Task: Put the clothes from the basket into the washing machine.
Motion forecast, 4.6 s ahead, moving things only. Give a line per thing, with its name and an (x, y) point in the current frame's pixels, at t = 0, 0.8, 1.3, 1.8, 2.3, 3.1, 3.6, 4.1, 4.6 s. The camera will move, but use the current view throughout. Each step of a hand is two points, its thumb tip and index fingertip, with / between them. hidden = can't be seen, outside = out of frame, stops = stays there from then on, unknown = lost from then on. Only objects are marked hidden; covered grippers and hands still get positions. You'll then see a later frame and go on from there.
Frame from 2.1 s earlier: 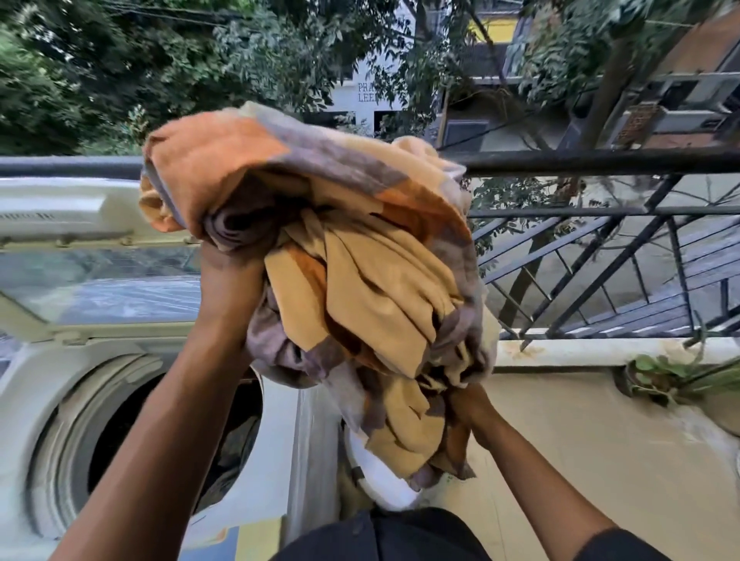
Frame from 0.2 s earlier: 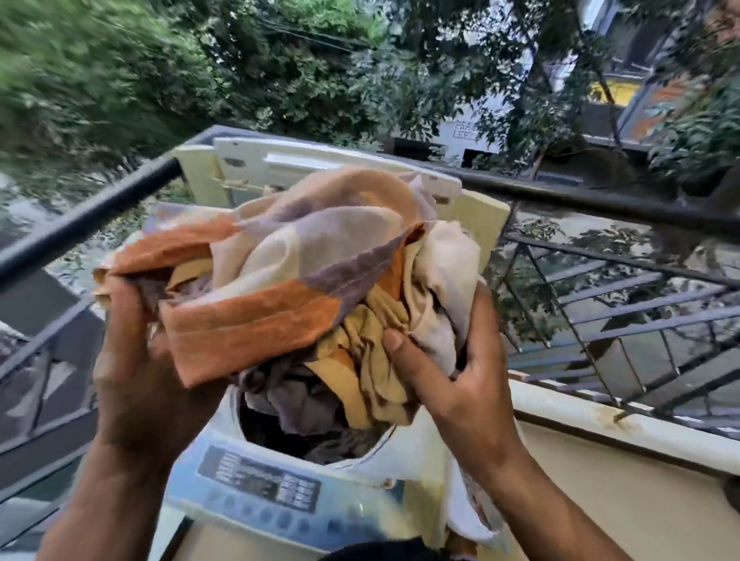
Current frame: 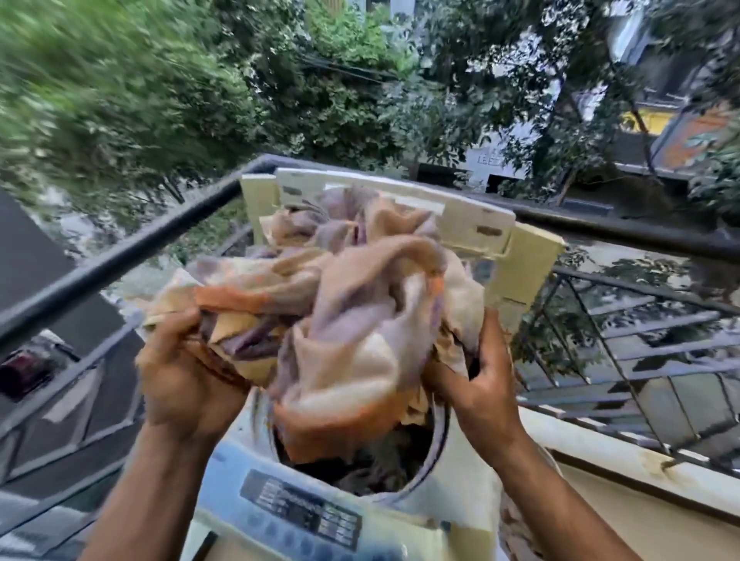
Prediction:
orange, cream and purple patterned sheet: (335, 318) (349, 423) (354, 419) (351, 424) (351, 425) (342, 388) (358, 429) (355, 417) (368, 424)
left hand: (211, 308)/(249, 281) (309, 410)/(327, 394) (341, 429)/(349, 422) (334, 395)/(339, 407) (322, 398)/(329, 398) (310, 365)/(288, 361) (357, 449)/(338, 454) (363, 436)/(360, 431) (440, 418)/(449, 415)
right hand: (423, 349)/(456, 293) (392, 418)/(386, 400) (369, 452)/(356, 421) (353, 425)/(355, 423) (370, 413)/(377, 417) (379, 370)/(383, 367) (380, 452)/(393, 451) (394, 422)/(391, 426) (494, 443)/(485, 436)

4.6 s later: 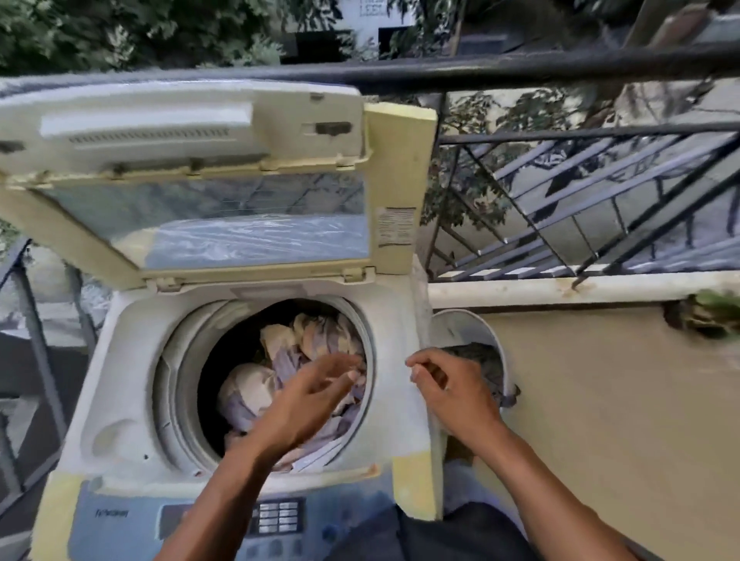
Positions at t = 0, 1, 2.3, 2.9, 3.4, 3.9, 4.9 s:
plain beige sheet: (480, 364) (480, 364) (480, 364) (467, 370) (486, 353) (540, 327) (599, 335)
left hand: (352, 372)/(363, 363) (477, 396)/(475, 396) (470, 391)/(466, 380) (465, 418)/(458, 409) (488, 399)/(472, 397) (518, 362)/(492, 333) (576, 242)/(572, 254)
right hand: (417, 369)/(407, 365) (478, 396)/(477, 391) (488, 391)/(498, 398) (469, 389)/(463, 370) (506, 386)/(509, 391) (552, 358)/(561, 366) (627, 345)/(638, 347)

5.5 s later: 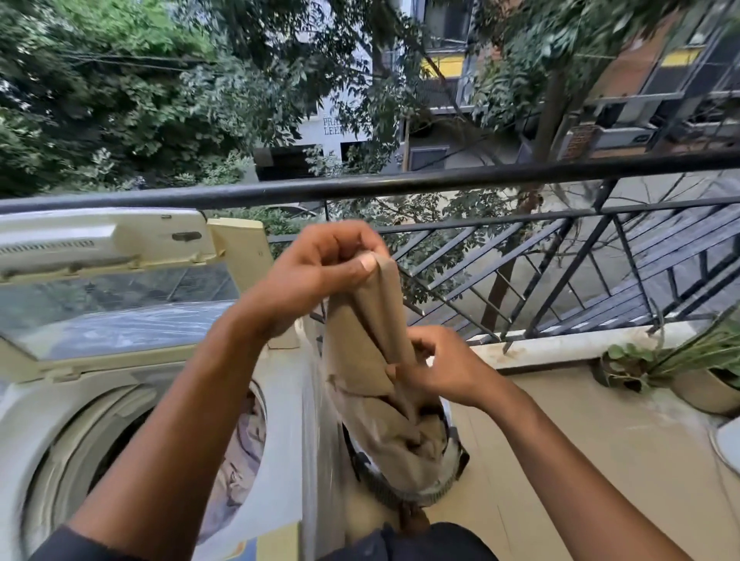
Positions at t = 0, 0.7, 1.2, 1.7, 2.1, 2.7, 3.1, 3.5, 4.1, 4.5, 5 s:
plain beige sheet: (379, 376) (387, 360) (362, 375) (343, 347) (368, 365) (358, 360) (349, 354) (367, 376) (358, 389) (365, 363) (333, 340)
left hand: (375, 265)/(383, 268) (364, 323)/(350, 304) (354, 316)/(341, 327) (316, 211)/(323, 252) (369, 316)/(350, 286) (342, 287)/(357, 289) (302, 275)/(315, 271) (362, 363)/(336, 292) (313, 309)/(295, 290) (341, 350)/(308, 304) (260, 261)/(278, 288)
right hand: (388, 368)/(387, 359) (456, 252)/(436, 251) (393, 327)/(390, 279) (393, 388)/(394, 389) (430, 271)/(407, 266) (386, 388)/(375, 334) (436, 377)/(430, 385) (422, 302)/(427, 316) (439, 321)/(410, 320) (403, 234)/(391, 227) (405, 300)/(394, 248)

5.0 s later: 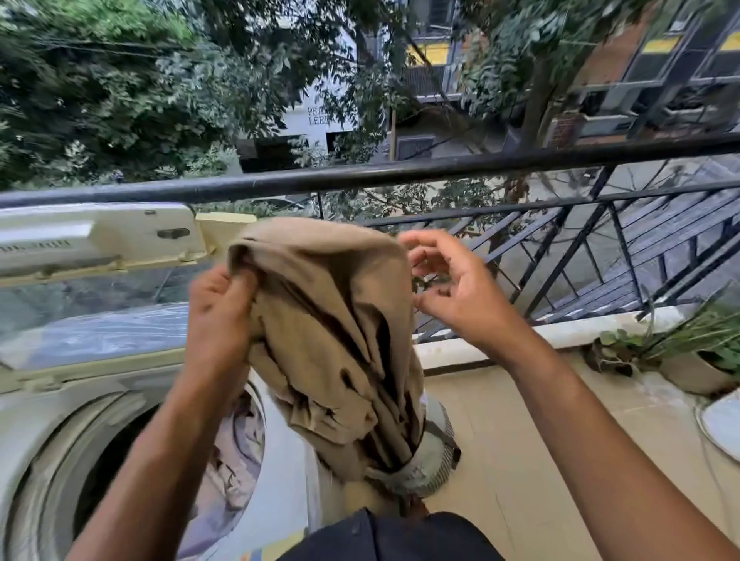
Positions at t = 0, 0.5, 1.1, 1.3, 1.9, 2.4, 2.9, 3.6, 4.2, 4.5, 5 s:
plain beige sheet: (338, 341) (329, 347) (371, 352) (352, 327) (368, 355) (352, 344) (329, 316) (359, 343) (318, 294) (338, 337) (364, 343)
left hand: (257, 260)/(278, 289) (243, 251)/(267, 283) (341, 297)/(340, 312) (308, 250)/(310, 282) (342, 322)/(315, 315) (324, 322)/(332, 326) (316, 273)/(317, 271) (380, 352)/(351, 307) (289, 256)/(246, 223) (315, 303)/(295, 278) (379, 343)/(353, 300)
right hand: (413, 297)/(400, 243) (415, 347)/(421, 356) (397, 291)/(377, 254) (407, 363)/(411, 292) (452, 288)/(437, 291) (407, 305)/(386, 247) (397, 379)/(403, 381) (369, 287)/(345, 275) (389, 409)/(395, 359) (444, 348)/(436, 357) (395, 274)/(366, 265)

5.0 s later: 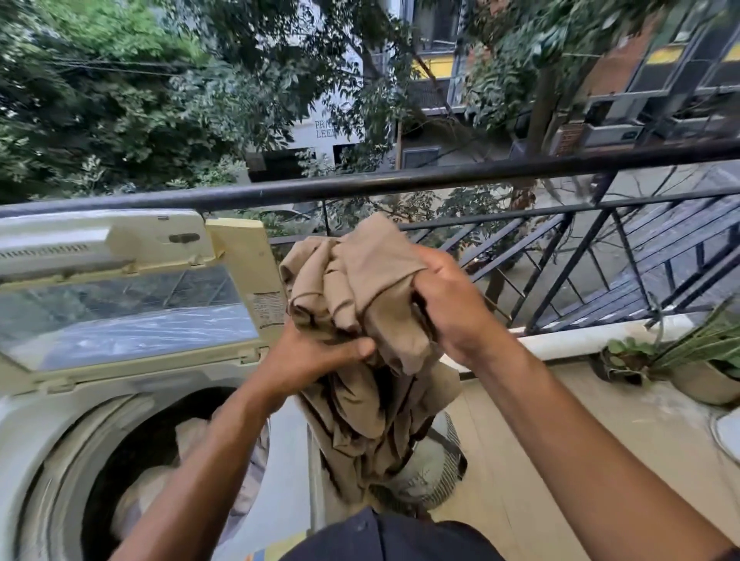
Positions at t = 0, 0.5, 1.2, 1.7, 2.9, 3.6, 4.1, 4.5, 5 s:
plain beige sheet: (364, 341) (341, 324) (368, 339) (347, 329) (362, 324) (348, 323) (315, 283) (350, 320) (353, 330)
left hand: (378, 342)/(354, 301) (326, 279)/(317, 254) (347, 313)/(307, 271) (347, 312)/(322, 283) (345, 326)/(315, 287) (346, 308)/(305, 258) (276, 272)/(250, 233) (320, 314)/(287, 277) (330, 300)/(264, 256)
right hand: (394, 275)/(366, 265) (417, 378)/(400, 331) (438, 271)/(425, 264) (396, 289)/(372, 303) (438, 274)/(415, 246) (443, 329)/(422, 305) (409, 377)/(410, 386) (491, 291)/(468, 300) (440, 254)/(413, 235)

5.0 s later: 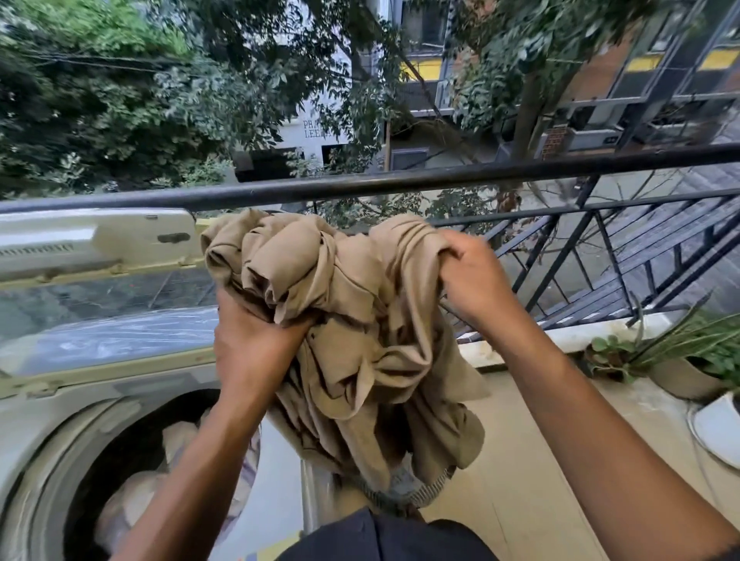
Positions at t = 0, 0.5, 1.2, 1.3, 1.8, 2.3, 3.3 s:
plain beige sheet: (347, 330) (318, 316) (332, 318) (328, 318) (355, 315) (350, 293) (400, 322)
left hand: (325, 300)/(257, 256) (309, 301)/(230, 270) (322, 312)/(282, 272) (339, 318)/(298, 277) (340, 282)/(294, 254) (333, 270)/(297, 250) (406, 322)/(366, 261)
right hand: (433, 254)/(407, 235) (438, 299)/(451, 310) (398, 250)/(348, 252) (400, 249)/(338, 249) (444, 291)/(434, 263) (419, 385)/(421, 380) (437, 291)/(408, 292)

